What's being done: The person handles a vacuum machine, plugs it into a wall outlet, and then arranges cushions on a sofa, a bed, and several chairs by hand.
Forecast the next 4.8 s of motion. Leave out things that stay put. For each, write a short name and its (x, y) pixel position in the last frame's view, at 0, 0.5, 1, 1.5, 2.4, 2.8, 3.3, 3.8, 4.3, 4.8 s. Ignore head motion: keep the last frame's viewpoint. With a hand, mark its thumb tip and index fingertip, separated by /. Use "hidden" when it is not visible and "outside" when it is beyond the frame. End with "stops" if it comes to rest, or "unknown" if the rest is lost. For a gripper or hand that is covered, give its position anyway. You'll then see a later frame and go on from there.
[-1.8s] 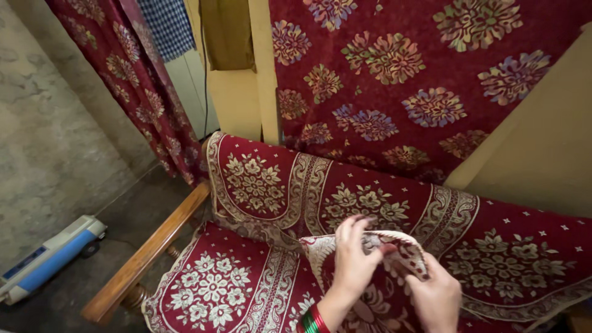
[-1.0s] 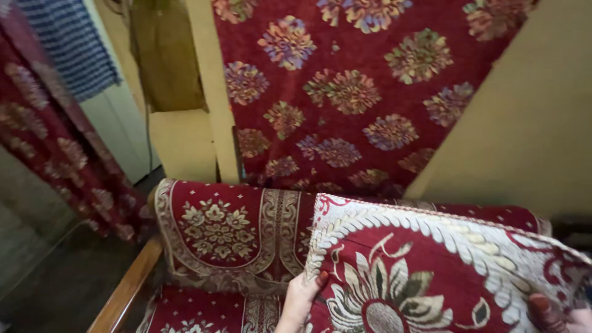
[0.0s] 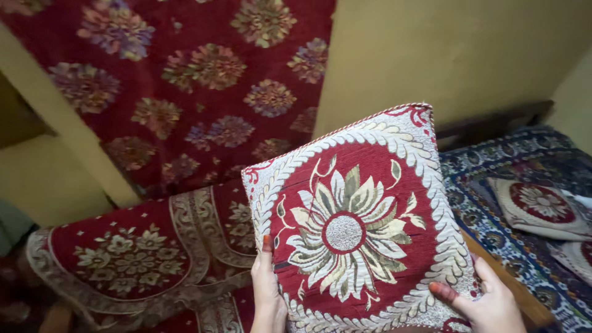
red and cream floral cushion: (345, 231) (442, 240) (494, 264) (538, 275) outside outside outside outside outside outside
left hand: (265, 240)/(279, 233) (359, 242)/(357, 236) (389, 249)/(391, 252) (436, 232)/(442, 240) outside outside outside outside outside outside
right hand: (432, 283)/(450, 255) (548, 309)/(557, 270) outside outside outside outside outside outside outside outside

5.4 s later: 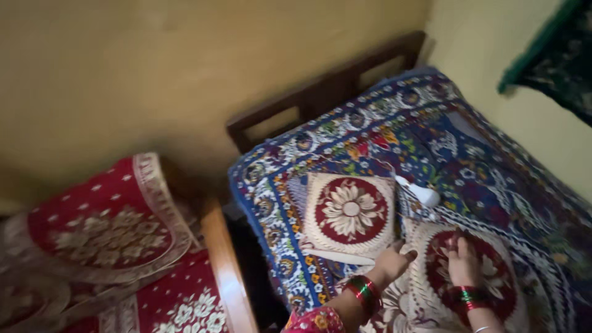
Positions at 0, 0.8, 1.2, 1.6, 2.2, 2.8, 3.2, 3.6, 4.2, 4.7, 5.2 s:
left hand: (414, 254)/(402, 243) (210, 241)/(196, 222) (65, 323)/(49, 310) outside outside outside outside unknown
right hand: (449, 239)/(456, 239) (264, 216)/(274, 193) (153, 258)/(149, 226) (39, 289)/(24, 260) outside outside outside outside unknown

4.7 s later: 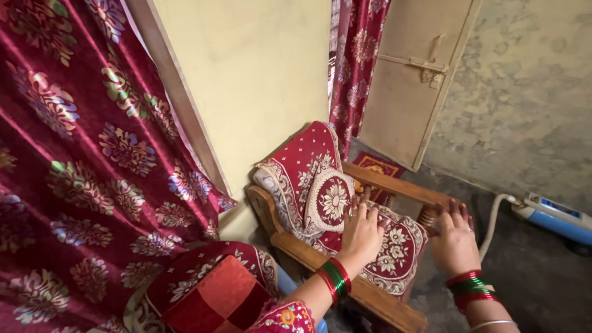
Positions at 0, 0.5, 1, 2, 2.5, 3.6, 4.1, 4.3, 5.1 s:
left hand: (385, 222)/(373, 207) (395, 231)/(385, 212) (438, 247)/(420, 229) (417, 260)/(402, 243) (400, 250)/(390, 234) (421, 208)/(410, 196) (426, 191)/(413, 179) (418, 188)/(407, 176) (377, 165)/(367, 149)
right hand: (435, 231)/(440, 205) (452, 234)/(467, 209) (498, 253)/(515, 225) (485, 275)/(502, 254) (458, 269)/(474, 250) (474, 222)/(489, 205) (455, 201)/(472, 184) (442, 195)/(459, 177) (392, 173)/(393, 155)

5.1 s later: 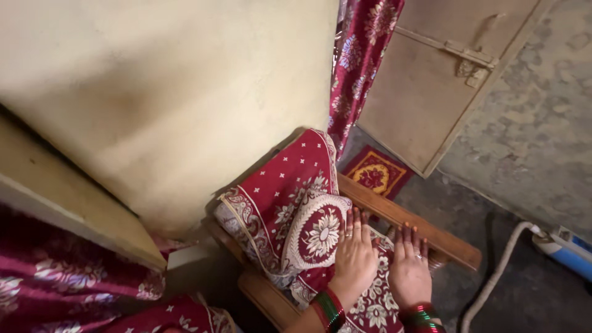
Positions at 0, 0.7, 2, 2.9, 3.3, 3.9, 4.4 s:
red and cream floral cushion: (318, 234) (317, 223) (349, 235) (408, 289) outside outside outside
left hand: (375, 242)/(361, 213) (332, 228)/(323, 210) (354, 246)/(343, 237) (439, 283)/(432, 262) outside/(476, 313) (441, 289)/(446, 296) outside
right hand: (397, 256)/(401, 228) (343, 223)/(348, 201) (363, 245)/(366, 227) (444, 273)/(446, 246) outside/(512, 321) outside outside

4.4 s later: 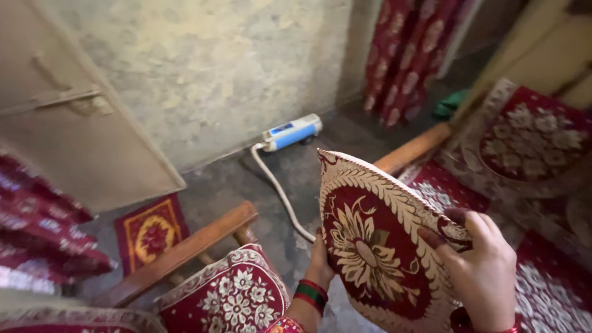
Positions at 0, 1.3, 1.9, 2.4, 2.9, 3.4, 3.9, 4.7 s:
red and cream floral cushion: (379, 248) outside outside outside outside outside outside outside
left hand: (320, 228)/(340, 229) outside/(539, 327) outside outside outside outside outside outside
right hand: (440, 239)/(457, 220) outside outside outside outside unknown

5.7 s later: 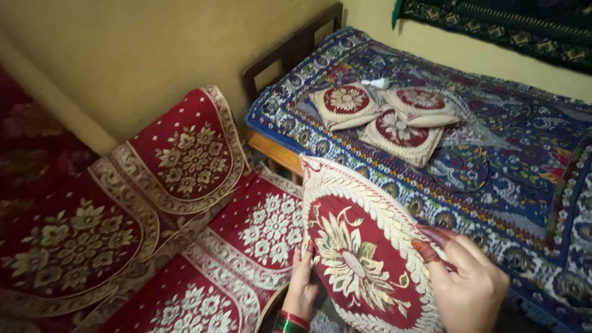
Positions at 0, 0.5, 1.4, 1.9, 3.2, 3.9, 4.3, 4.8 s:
red and cream floral cushion: (361, 257) (378, 217) (366, 134) (355, 100) (346, 90) (350, 82) stops
left hand: (311, 245)/(308, 240) (328, 214)/(327, 215) (327, 139)/(327, 140) (320, 117)/(320, 119) (321, 114)/(320, 116) (329, 68)/(320, 68) (317, 74)/(304, 72) (305, 113)/(292, 113)
right hand: (420, 242)/(429, 228) (437, 183)/(442, 170) (412, 94)/(414, 85) (391, 53)/(393, 46) (363, 55)/(365, 45) (338, 72)/(331, 61) (328, 72)/(320, 59) (317, 102)/(304, 89)

